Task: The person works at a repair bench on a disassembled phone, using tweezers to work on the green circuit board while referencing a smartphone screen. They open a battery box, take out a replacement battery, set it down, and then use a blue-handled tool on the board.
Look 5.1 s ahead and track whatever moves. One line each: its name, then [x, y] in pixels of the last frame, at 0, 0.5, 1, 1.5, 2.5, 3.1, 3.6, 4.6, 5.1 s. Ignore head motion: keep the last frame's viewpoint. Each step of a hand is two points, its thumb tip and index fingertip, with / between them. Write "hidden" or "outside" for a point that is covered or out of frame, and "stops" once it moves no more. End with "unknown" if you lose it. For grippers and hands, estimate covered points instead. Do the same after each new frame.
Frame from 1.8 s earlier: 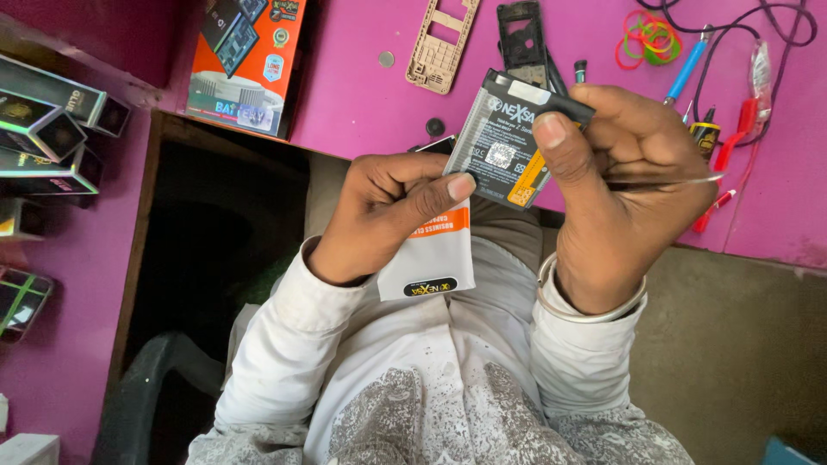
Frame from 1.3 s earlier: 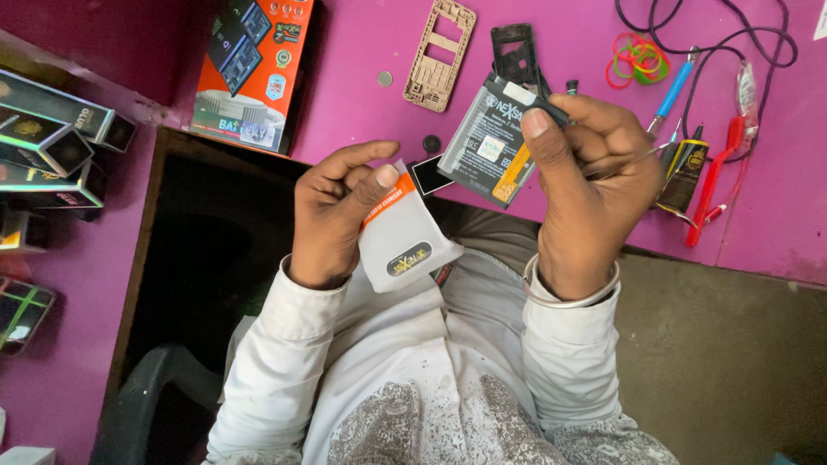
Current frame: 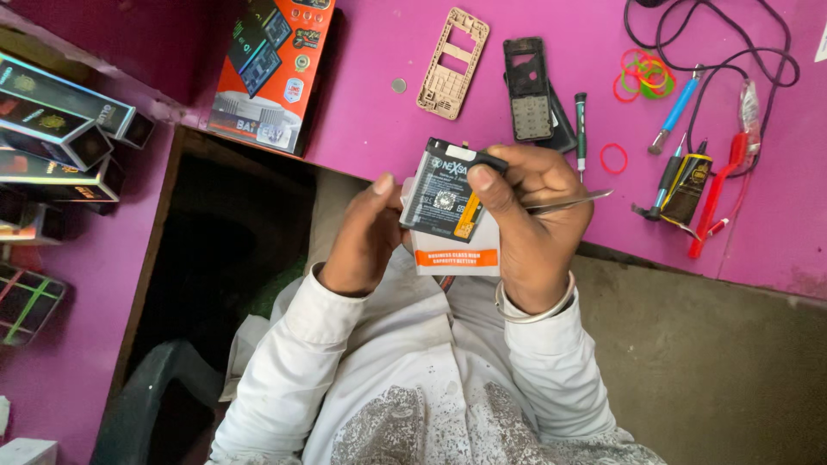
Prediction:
black phone battery with orange stripe: [451, 191] [451, 190] [428, 215] [475, 169] [466, 149] [456, 181] [456, 169] [457, 204] [457, 187]
translucent plastic battery sleeve: [455, 245] [419, 212] [398, 228] [364, 171] [415, 214] [420, 223] [421, 240] [417, 258] [415, 255]
metal tweezers: [566, 201] [552, 201] [526, 191] [574, 188] [589, 198] [554, 206] [563, 203] [552, 223] [555, 217]
left hand: [385, 184]/[433, 198] [395, 180]/[412, 177] [364, 183]/[426, 156] [370, 172]/[371, 151] [417, 212]/[420, 200] [412, 213]/[426, 208] [414, 206]/[439, 207] [426, 235]/[437, 177] [427, 234]/[431, 173]
right hand: [480, 175]/[499, 152] [481, 174]/[497, 153] [457, 191]/[459, 168] [514, 165]/[524, 150] [503, 158]/[534, 155] [476, 185]/[496, 158] [491, 172]/[514, 152] [481, 198]/[497, 178] [487, 190]/[506, 172]

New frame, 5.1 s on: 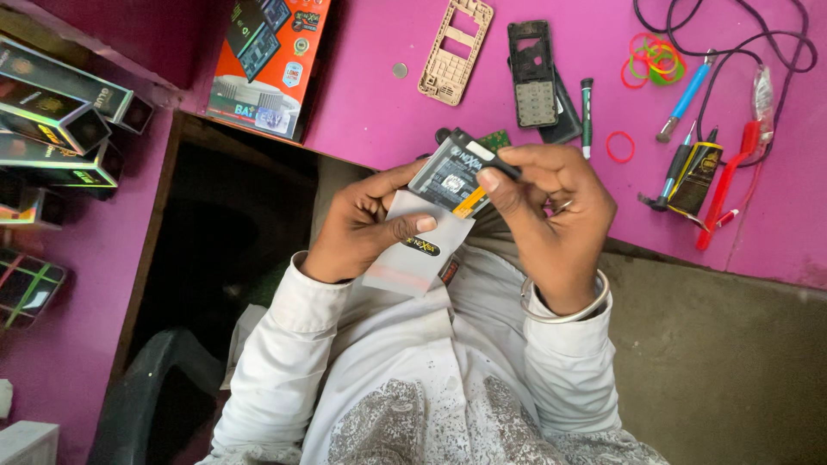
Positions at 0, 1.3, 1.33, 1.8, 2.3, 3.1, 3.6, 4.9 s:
black phone battery with orange stripe: [459, 176] [463, 194] [461, 195] [435, 192] [433, 216] [427, 188] [323, 80] hidden
translucent plastic battery sleeve: [416, 245] [424, 243] [424, 242] [418, 224] [432, 207] [435, 168] [331, 58] hidden
metal tweezers: [558, 207] [560, 216] [558, 216] [505, 229] [517, 227] [490, 198] hidden [392, 228]
orange battery box: [267, 63] [267, 63] [267, 63] [267, 63] [267, 63] [267, 63] [249, 61] [283, 64]
left hand: [428, 224]/[433, 162] [417, 217]/[420, 149] [417, 217]/[420, 148] [409, 198]/[391, 128] [435, 222]/[444, 204] [363, 166]/[329, 116] [262, 93]/[228, 65] [325, 142]/[272, 90]
right hand: [489, 178]/[509, 161] [491, 188]/[510, 168] [488, 191]/[507, 171] [450, 211]/[476, 165] [462, 210]/[469, 187] [439, 200]/[436, 182] [324, 78]/[335, 69] [366, 214]/[374, 176]

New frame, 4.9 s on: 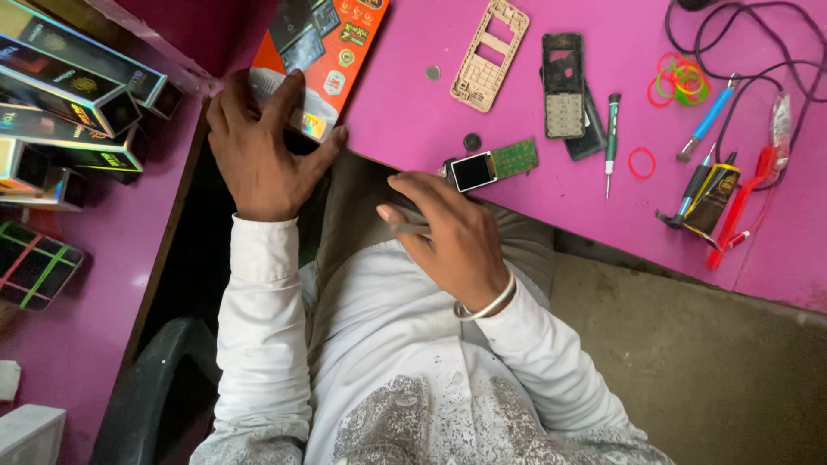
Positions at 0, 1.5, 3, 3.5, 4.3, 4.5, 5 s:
metal tweezers: [411, 229] [587, 272] [516, 191] [501, 190] [508, 190] stops
green circuit board with small screen: [492, 165] [492, 165] [483, 137] stops
right hand: [386, 213]/[397, 176] [616, 252]/[559, 238] [500, 185]/[512, 164] [485, 175]/[494, 164] stops

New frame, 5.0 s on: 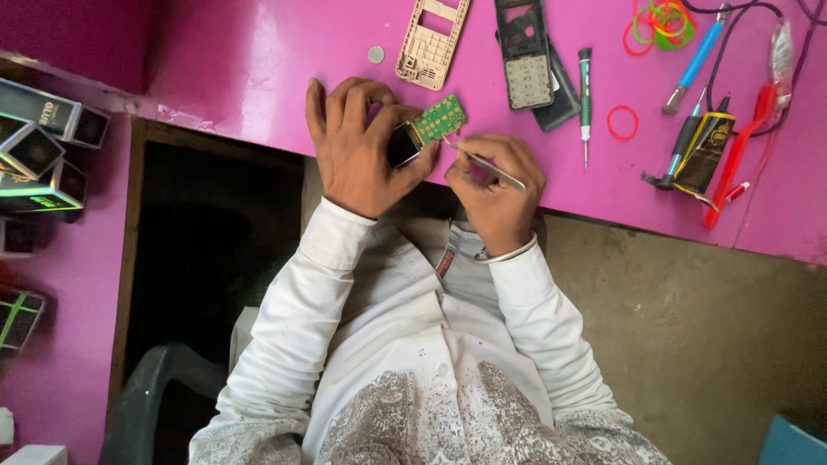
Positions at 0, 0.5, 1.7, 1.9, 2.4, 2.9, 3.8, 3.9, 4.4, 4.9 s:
metal tweezers: [490, 165] [496, 157] [505, 154] [504, 156] [499, 156] [509, 152] [502, 154] [506, 154] [478, 143] [491, 132]
right hand: [460, 154]/[466, 143] [471, 147]/[478, 135] [467, 150]/[474, 135] [466, 148]/[472, 136] [472, 141]/[480, 130] [472, 141]/[480, 131] [472, 143]/[480, 130] [469, 145]/[477, 132] [446, 137]/[454, 120] [457, 124]/[466, 109]

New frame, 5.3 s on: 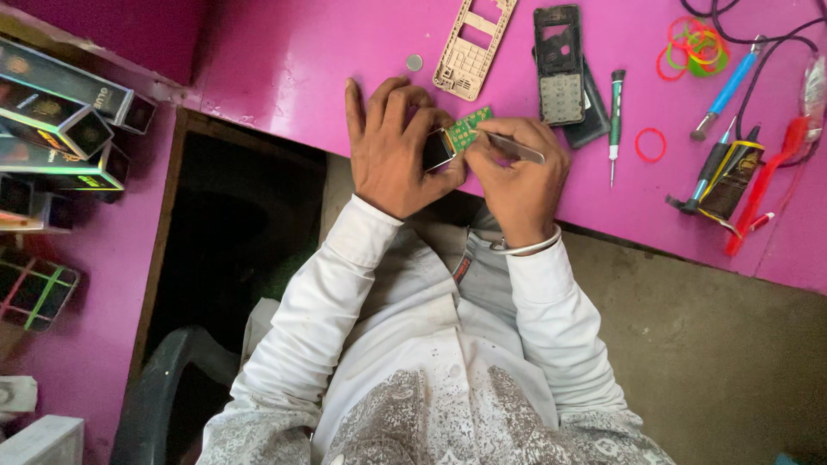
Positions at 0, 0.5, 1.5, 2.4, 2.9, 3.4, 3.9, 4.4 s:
metal tweezers: [512, 146] [524, 141] [524, 171] [482, 192] [485, 190] [672, 96] [652, 99] [652, 99]
blue-handled tool: [730, 87] [730, 87] [730, 87] [730, 87] [730, 87] [730, 87] [730, 87] [758, 75]
right hand: [482, 135]/[492, 123] [485, 134]/[494, 123] [509, 155]/[514, 138] [481, 182]/[487, 162] [478, 183]/[486, 166] [670, 133]/[688, 132] [781, 111]/[801, 96] [750, 101]/[747, 88]

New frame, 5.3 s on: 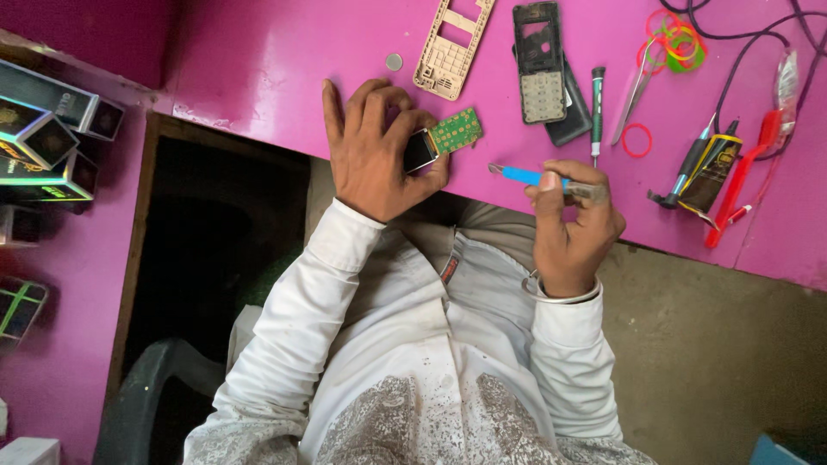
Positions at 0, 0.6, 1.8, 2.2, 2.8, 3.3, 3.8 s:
blue-handled tool: [540, 181] [505, 187] [501, 186] [526, 189] [497, 185] [491, 190] [489, 192]
right hand: [544, 175]/[548, 166] [478, 164]/[493, 155] [476, 157]/[489, 150] [506, 155]/[510, 146] [479, 175]/[485, 152] [477, 175]/[483, 152] [472, 178]/[478, 154]

